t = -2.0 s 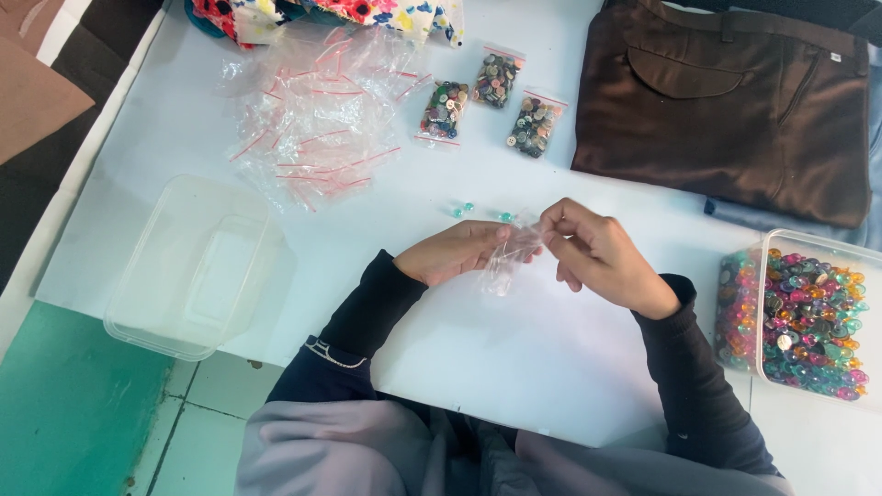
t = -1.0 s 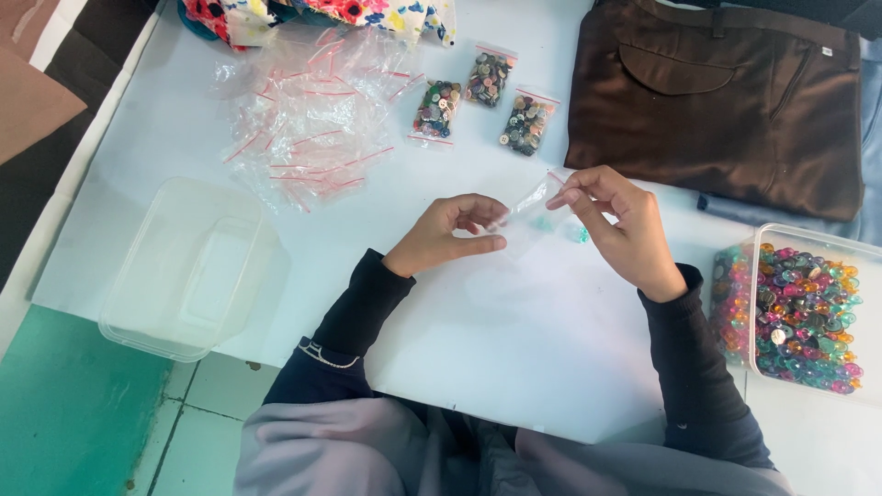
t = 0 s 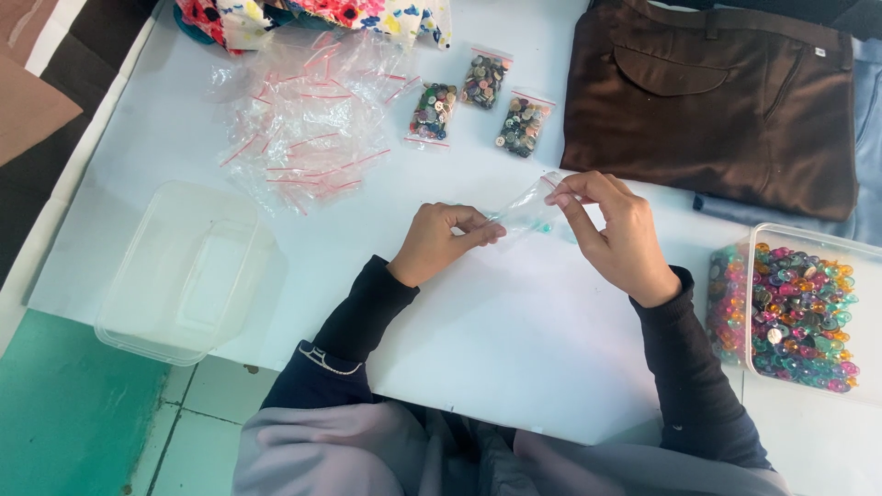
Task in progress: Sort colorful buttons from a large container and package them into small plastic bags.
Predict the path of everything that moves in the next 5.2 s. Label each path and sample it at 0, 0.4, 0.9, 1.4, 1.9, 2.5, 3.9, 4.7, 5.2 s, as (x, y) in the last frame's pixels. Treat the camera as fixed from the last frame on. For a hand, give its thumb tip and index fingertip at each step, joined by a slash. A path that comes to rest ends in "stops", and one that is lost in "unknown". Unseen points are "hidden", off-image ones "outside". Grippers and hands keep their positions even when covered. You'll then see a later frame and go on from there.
small clear zip bag: (529, 207) (528, 205) (472, 254) (415, 174) (449, 205) (473, 230) (510, 242) (505, 230) (506, 241)
teal translucent button: (449, 210) (449, 210) (449, 210) (449, 210) (511, 164) (464, 258) hidden hidden hidden
teal translucent button: (542, 226) (542, 226) (542, 226) (542, 226) (542, 226) hidden hidden (556, 183) (524, 217)
left hand: (502, 231)/(500, 234) (508, 248)/(503, 219) (501, 221)/(523, 222) (381, 133)/(445, 148) (426, 157)/(484, 179) (459, 183)/(508, 209) (511, 198)/(549, 226) (496, 186)/(539, 206) (505, 203)/(541, 224)
right hand: (560, 197)/(556, 200) (568, 193)/(565, 192) (503, 244)/(496, 244) (464, 223)/(443, 204) (509, 173)/(505, 154) (506, 194)/(492, 182) (540, 216)/(529, 203) (554, 198)/(552, 177) (529, 228)/(518, 212)

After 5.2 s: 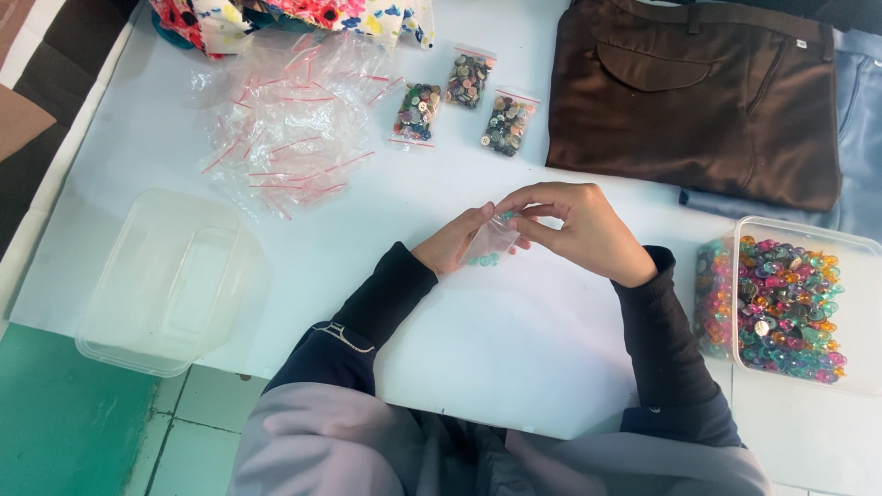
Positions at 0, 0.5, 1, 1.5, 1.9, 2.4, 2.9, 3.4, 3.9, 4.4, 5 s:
small clear zip bag: (492, 240) (483, 217) (529, 235) (533, 238) (510, 209) (540, 256) (532, 220) (548, 227) (546, 220) (564, 218) (559, 221)
teal translucent button: (574, 223) (588, 215) (603, 205) hidden hidden hidden hidden hidden hidden hidden hidden
teal translucent button: (599, 242) (599, 242) (599, 242) (590, 237) (580, 233) (566, 227) hidden hidden hidden hidden hidden
left hand: (490, 202)/(527, 222) (466, 164)/(517, 186) (533, 191)/(567, 218) (533, 191)/(570, 222) (482, 158)/(538, 170) (556, 214)/(584, 239) (509, 164)/(563, 185) (547, 239)/(540, 231) (541, 233)/(539, 231) (546, 243)/(546, 239) (549, 248)/(541, 246)
right hand: (511, 227)/(499, 211) (570, 231)/(566, 210) (603, 213)/(601, 196) (599, 214)/(596, 201) (598, 247)/(592, 242) (573, 234)/(567, 219) (560, 220)/(557, 201) (538, 238)/(539, 236) (551, 244)/(557, 223) (562, 237)/(558, 223) (550, 239)/(547, 236)

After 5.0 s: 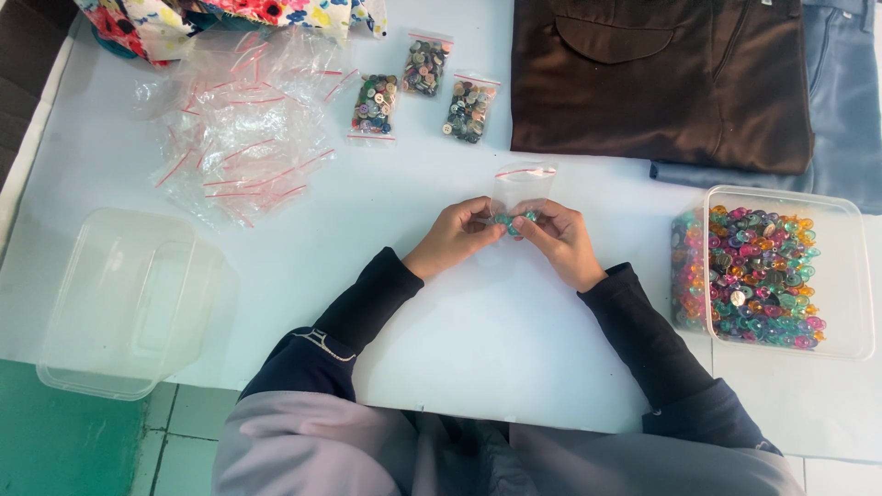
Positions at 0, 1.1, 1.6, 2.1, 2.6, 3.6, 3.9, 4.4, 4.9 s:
small clear zip bag: (521, 201) (515, 197) (526, 208) (521, 188) (513, 192) (500, 192) (496, 200) (495, 197) (492, 206)
left hand: (512, 230)/(505, 228) (515, 235)/(505, 225) (518, 241)/(510, 232) (508, 226)/(500, 224) (506, 216)/(503, 216) (505, 219)/(505, 211) (510, 220)/(512, 210) (509, 224)/(511, 211) (511, 223)/(511, 217)
right hand: (513, 221)/(510, 218) (523, 222)/(522, 207) (522, 228)/(516, 216) (526, 217)/(520, 198) (530, 212)/(521, 204) (524, 218)/(524, 211) (523, 221)/(521, 214) (511, 232)/(515, 211) (516, 222)/(514, 221)

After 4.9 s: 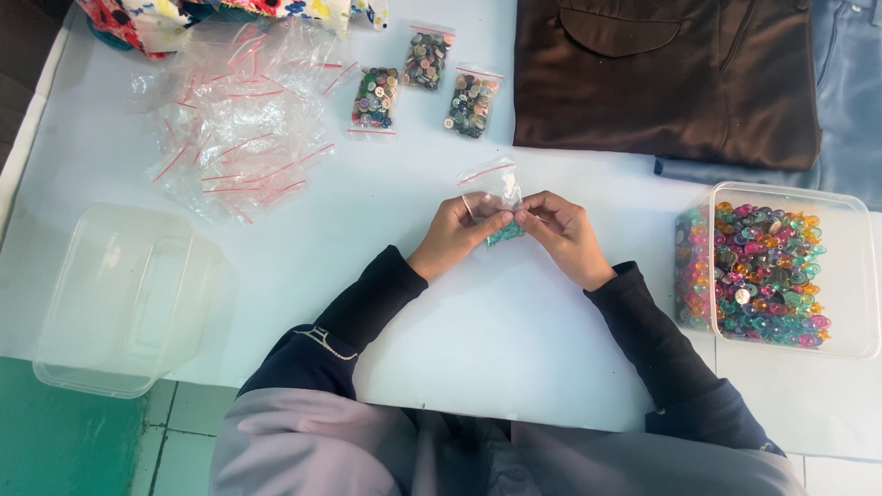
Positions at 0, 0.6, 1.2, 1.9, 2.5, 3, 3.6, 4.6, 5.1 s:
small clear zip bag: (493, 201) (509, 193) (517, 198) (518, 206) (531, 194) (522, 190) (519, 198) (520, 211) (513, 228)
left hand: (513, 218)/(513, 212) (514, 218)/(507, 218) (506, 214)/(509, 210) (509, 221)/(500, 229) (503, 211)/(506, 218) (500, 211)/(496, 214) (512, 227)/(513, 211) (510, 224)/(503, 228) (510, 233)/(509, 217)
right hand: (517, 217)/(516, 216) (518, 214)/(516, 209) (519, 214)/(521, 208) (505, 224)/(504, 214) (517, 208)/(522, 203) (519, 209)/(520, 208) (517, 216)/(517, 213) (515, 218)/(514, 214) (536, 199)/(534, 209)

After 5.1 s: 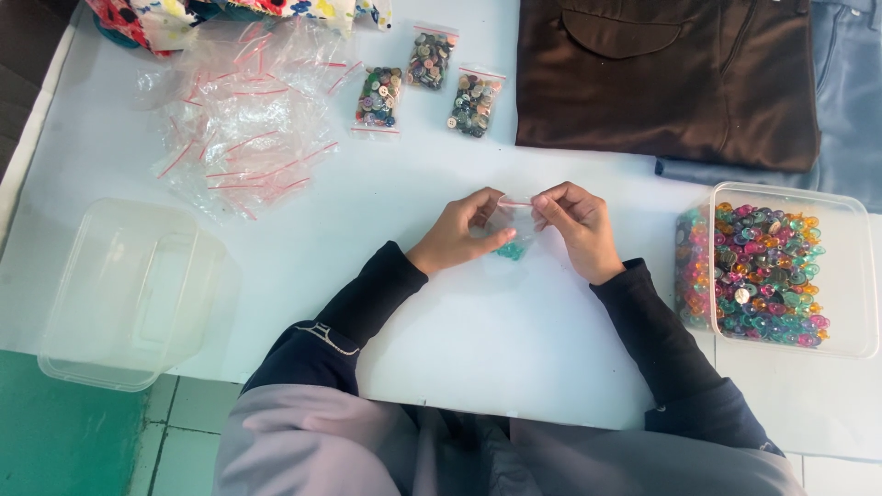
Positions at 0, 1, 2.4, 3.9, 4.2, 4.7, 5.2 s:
small clear zip bag: (514, 227) (510, 230) (513, 226) (514, 218) (515, 208) (488, 209) (266, 233)
left hand: (512, 232)/(510, 216) (506, 215)/(502, 211) (504, 206)/(490, 215) (504, 200)/(498, 212) (500, 197)/(495, 206) (472, 215)/(465, 214) (199, 287)/(178, 270)
right hand: (537, 199)/(535, 208) (530, 206)/(531, 209) (537, 201)/(534, 208) (542, 195)/(534, 202) (524, 208)/(519, 210) (492, 215)/(486, 213) (224, 258)/(205, 238)

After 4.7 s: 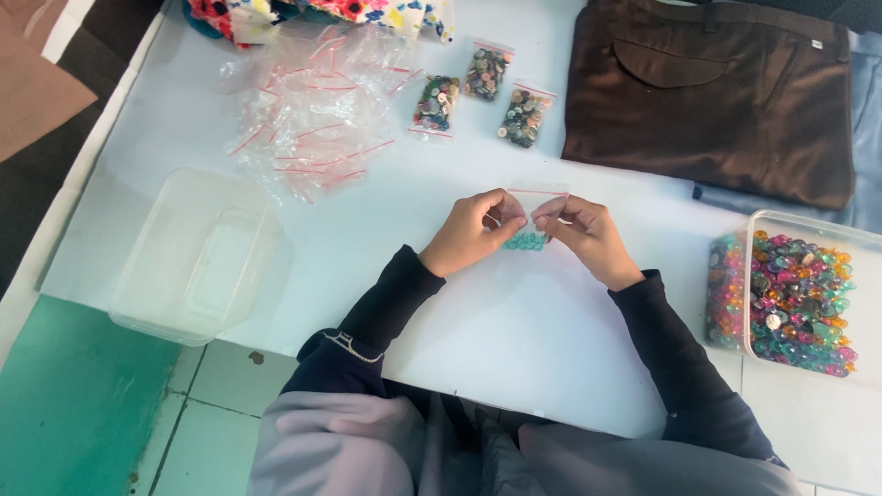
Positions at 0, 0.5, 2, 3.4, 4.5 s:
small clear zip bag: (531, 218) (330, 217) (264, 239) stops
left hand: (522, 219)/(515, 218) (279, 256)/(265, 238) (242, 268)/(207, 240) (550, 258)/(549, 236) (756, 275)/(770, 277)
right hand: (540, 221)/(535, 219) (305, 231)/(292, 212) (264, 226)/(230, 219) (580, 252)/(580, 228) (770, 298)/(791, 267)

